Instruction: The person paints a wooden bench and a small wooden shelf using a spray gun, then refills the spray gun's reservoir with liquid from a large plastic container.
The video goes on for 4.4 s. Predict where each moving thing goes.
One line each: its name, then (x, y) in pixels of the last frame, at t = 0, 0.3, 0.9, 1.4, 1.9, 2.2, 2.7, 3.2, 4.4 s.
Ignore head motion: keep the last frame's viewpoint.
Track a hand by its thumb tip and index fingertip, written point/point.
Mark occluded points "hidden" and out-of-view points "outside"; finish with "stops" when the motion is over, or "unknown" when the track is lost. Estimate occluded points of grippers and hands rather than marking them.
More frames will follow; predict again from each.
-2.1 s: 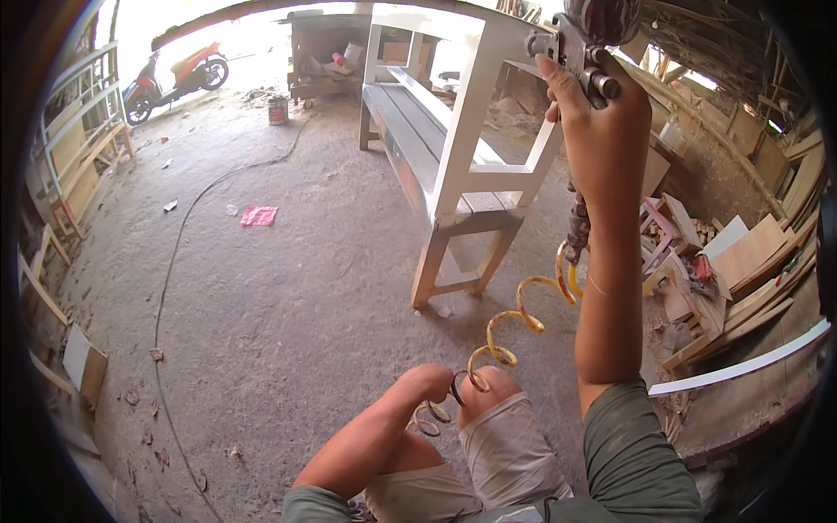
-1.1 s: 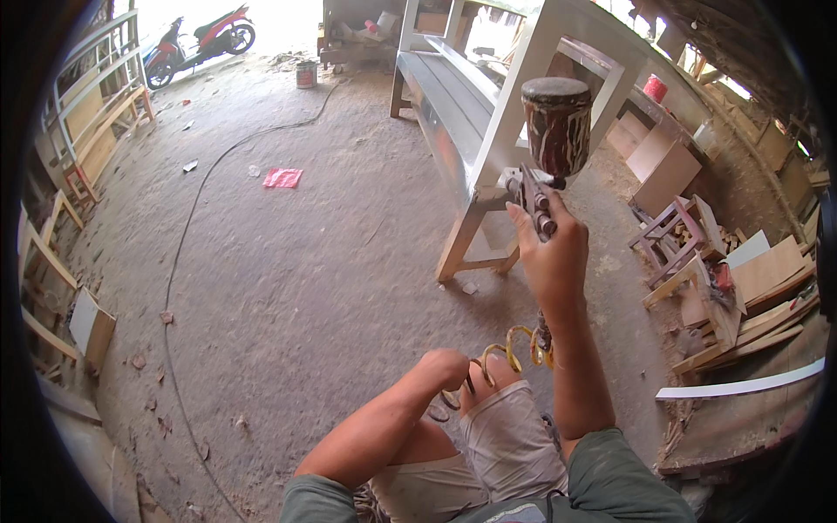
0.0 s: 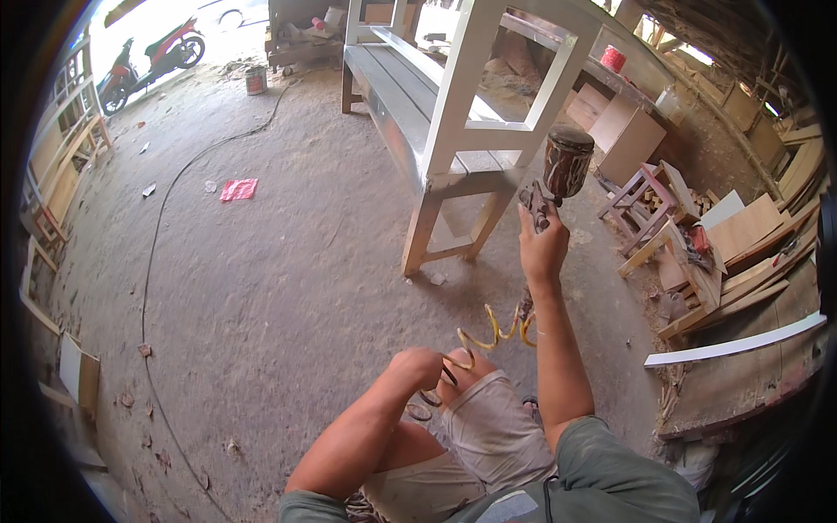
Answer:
paint spray gun with metal cup: (549, 194) (555, 175) (628, 90) (636, 109) (584, 191) (596, 175) (675, 108) (674, 100) (632, 145)
yellow coiled air hose: (468, 343) (469, 337) (484, 323) (502, 298) (488, 316) (499, 318) (529, 289) (541, 273) (538, 301)
left hand: (422, 380)/(427, 378) (424, 380)/(429, 378) (434, 366)/(440, 362) (453, 323)/(447, 328) (459, 324)/(453, 326) (476, 330)/(473, 331) (503, 328)/(501, 325) (520, 324)/(521, 317) (533, 328)/(522, 320)
right hand: (525, 207)/(534, 202) (530, 184)/(540, 183) (601, 98)/(611, 97) (612, 124)/(619, 120) (570, 212)/(577, 200) (585, 197)/(588, 186) (661, 123)/(662, 121) (665, 113)/(661, 100) (630, 168)/(627, 156)

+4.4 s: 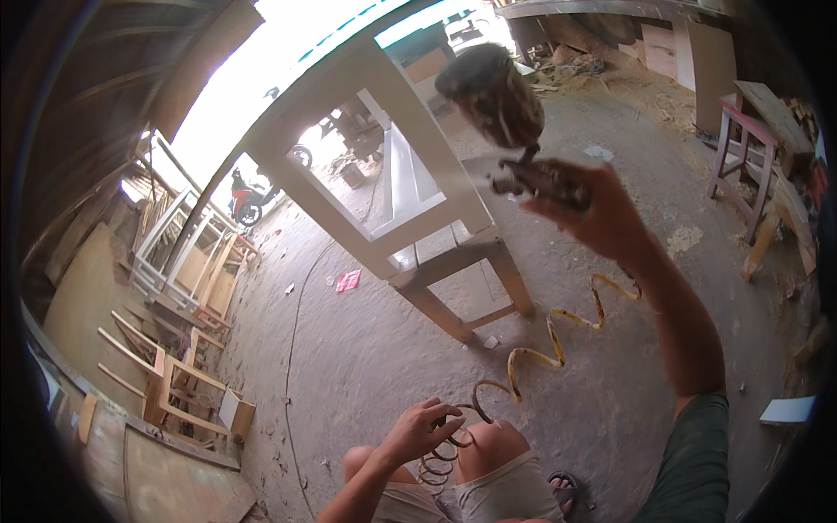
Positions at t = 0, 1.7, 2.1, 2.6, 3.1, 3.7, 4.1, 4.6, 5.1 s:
paint spray gun with metal cup: (523, 157) (424, 262) (489, 334) (476, 250) (577, 322) (561, 194) (558, 121) (674, 186) (722, 205)
yellow coiled air hose: (490, 392) (457, 417) (452, 420) (469, 469) (414, 416) (563, 274) (524, 123) (567, 189) (573, 225)
long paint-stained plywood board: (307, 68) (307, 68) (307, 68) (307, 68) (307, 68) (307, 68) (307, 68) (307, 68) (479, 95)
left hand: (459, 423)/(460, 413) (438, 437)/(439, 431) (430, 453)/(427, 424) (418, 458)/(409, 466) outside outside/(443, 511) outside/(457, 482) outside (253, 93)/(248, 109)
right hand: (528, 203)/(527, 180) (431, 317)/(429, 280) (481, 378)/(490, 346) (452, 306)/(474, 271) (548, 382)/(574, 330) (561, 225)/(571, 204) (535, 131)/(551, 117) (690, 194)/(684, 193) (753, 210)/(730, 226)

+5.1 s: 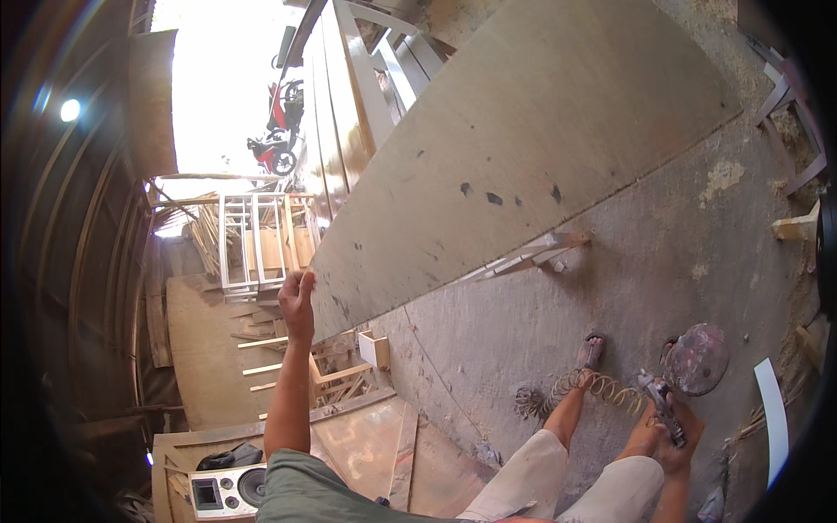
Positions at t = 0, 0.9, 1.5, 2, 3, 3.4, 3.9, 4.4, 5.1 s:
paint spray gun with metal cup: (674, 386) (671, 372) (664, 351) (620, 319) (695, 285) (680, 215) (648, 161) (539, 119) (501, 152)
yellow coiled air hose: (582, 382) (568, 379) (590, 365) (562, 366) (564, 368) (584, 303) (596, 232) (584, 169) (591, 123)
long paint-stained plywood board: (517, 150) (528, 158) (385, 176) (328, 231) (411, 253) (377, 259) (363, 252) (362, 261) (379, 321)
left hand: (309, 274)/(313, 279) (310, 258)/(308, 271) (287, 326)/(306, 328) (322, 367)/(340, 359) (375, 397)/(397, 393) (380, 419)/(401, 414) (371, 411)/(393, 411) (376, 407)/(393, 408) (369, 423)/(382, 428)
right hand: (655, 429)/(670, 396) (655, 418)/(671, 386) (644, 400)/(663, 361) (612, 380)/(625, 329) (686, 372)/(697, 312) (702, 289)/(689, 235) (687, 220)/(657, 165) (582, 156)/(554, 121) (536, 183)/(512, 157)

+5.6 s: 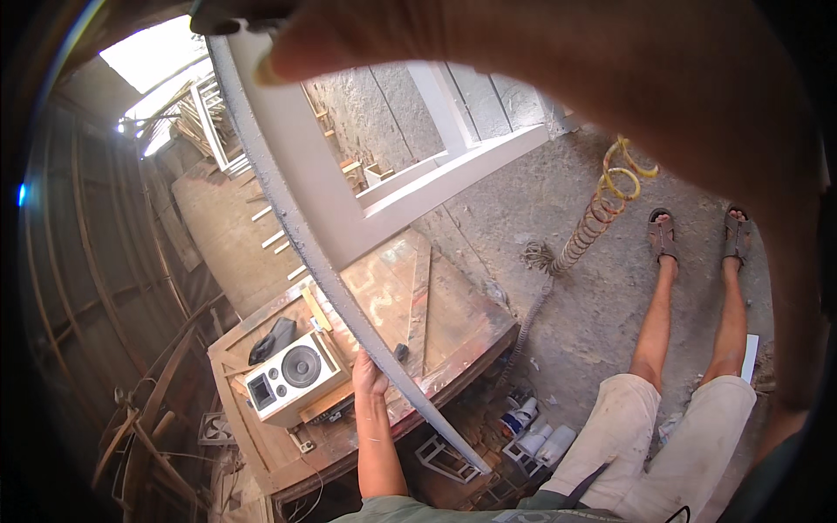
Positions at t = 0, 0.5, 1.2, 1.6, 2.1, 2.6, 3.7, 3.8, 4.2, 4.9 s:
paint spray gun with metal cup: (242, 18) (530, 192) (618, 133) (562, 183) (399, 289) (550, 108) (569, 118) (562, 100) (451, 79) (413, 52)
yellow coiled air hose: (591, 222) (535, 262) (599, 246) (544, 264) (587, 206) (551, 232) (474, 260) (482, 260) (518, 220) (514, 208)
long paint-stained plywood board: (294, 229) (302, 227) (295, 212) (315, 208) (249, 52) (320, 182) (366, 191) (366, 192) (359, 213) (359, 221)
left hand: (370, 341)/(373, 355) (362, 343)/(379, 341) (363, 343)/(378, 339) (364, 338)/(381, 329) (366, 340)/(382, 328) stops
right hand: (429, 335)/(366, 263) (585, 300)/(555, 220) (643, 189)/(633, 152) (608, 268)/(588, 205) (518, 395)/(452, 301) (600, 175)/(574, 126) (606, 256)/(579, 158) (604, 211)/(578, 124) (467, 118)/(476, 100) (430, 90)/(435, 72)

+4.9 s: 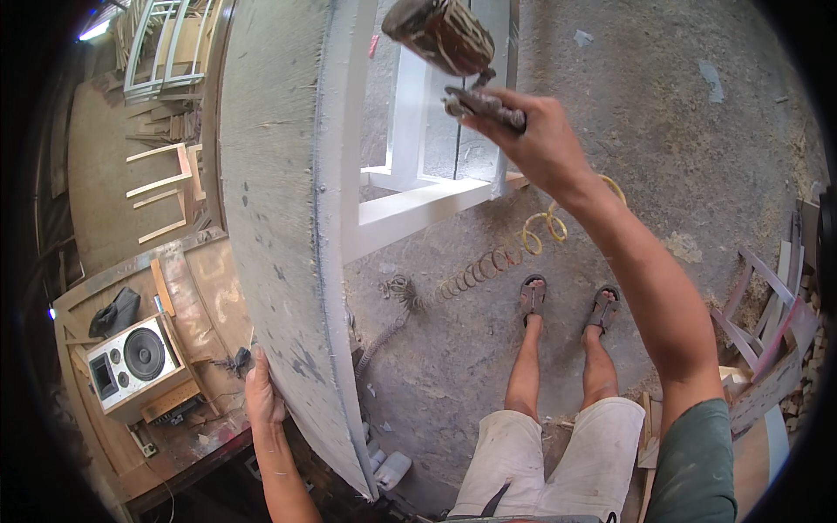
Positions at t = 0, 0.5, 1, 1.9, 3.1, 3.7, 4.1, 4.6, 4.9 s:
paint spray gun with metal cup: (473, 81) (459, 119) (469, 38) (633, 213) outside (246, 475) (275, 453) (291, 498) outside
yellow coiled air hose: (494, 261) (486, 276) (486, 261) (496, 319) (441, 502) (402, 482) (400, 471) (414, 485) (425, 519)
long paint-stained plywood board: (275, 209) (275, 215) (274, 210) (304, 198) outside outside outside outside outside
left hand: (256, 350)/(277, 342) (256, 350)/(278, 343) (255, 350)/(276, 340) (245, 354)/(268, 342) outside outside outside outside (536, 522)/(537, 522)
right hand: (469, 125)/(474, 108) (462, 159)/(467, 142) (457, 68)/(467, 55) (622, 260)/(628, 226) outside (271, 495)/(275, 460) (302, 478)/(309, 452) outside/(322, 499) outside

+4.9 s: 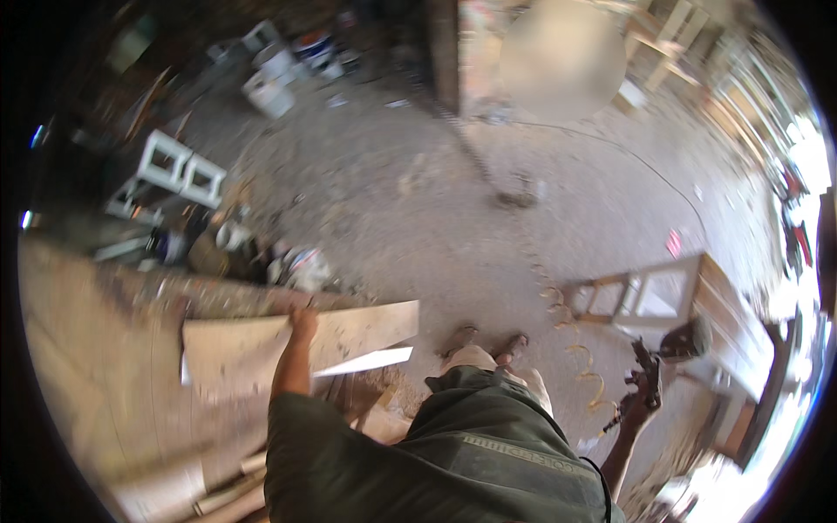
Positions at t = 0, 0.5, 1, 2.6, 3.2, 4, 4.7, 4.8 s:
paint spray gun with metal cup: (658, 360) (663, 447) (696, 493) (703, 369) (723, 388) (729, 396) (717, 379) (715, 375)
yellow coiled air hose: (565, 320) (563, 327) (603, 389) (676, 412) (682, 416) (679, 420) (678, 413) (675, 412)
long paint-stained plywood board: (298, 344) (348, 326) stops
left hand: (312, 318)/(308, 318) (383, 301)/(374, 278) (543, 363)/(530, 341) (574, 454)/(570, 445) (573, 456)/(569, 450) (575, 455)/(571, 449) (570, 456)/(568, 449) (569, 458)/(565, 449)
right hand: (645, 375)/(642, 369) (646, 459)/(643, 455) (684, 503)/(678, 501) (697, 373)/(696, 371) (718, 388)/(715, 389) (724, 393)/(721, 395) (711, 380)/(708, 381) (709, 377)/(705, 378)

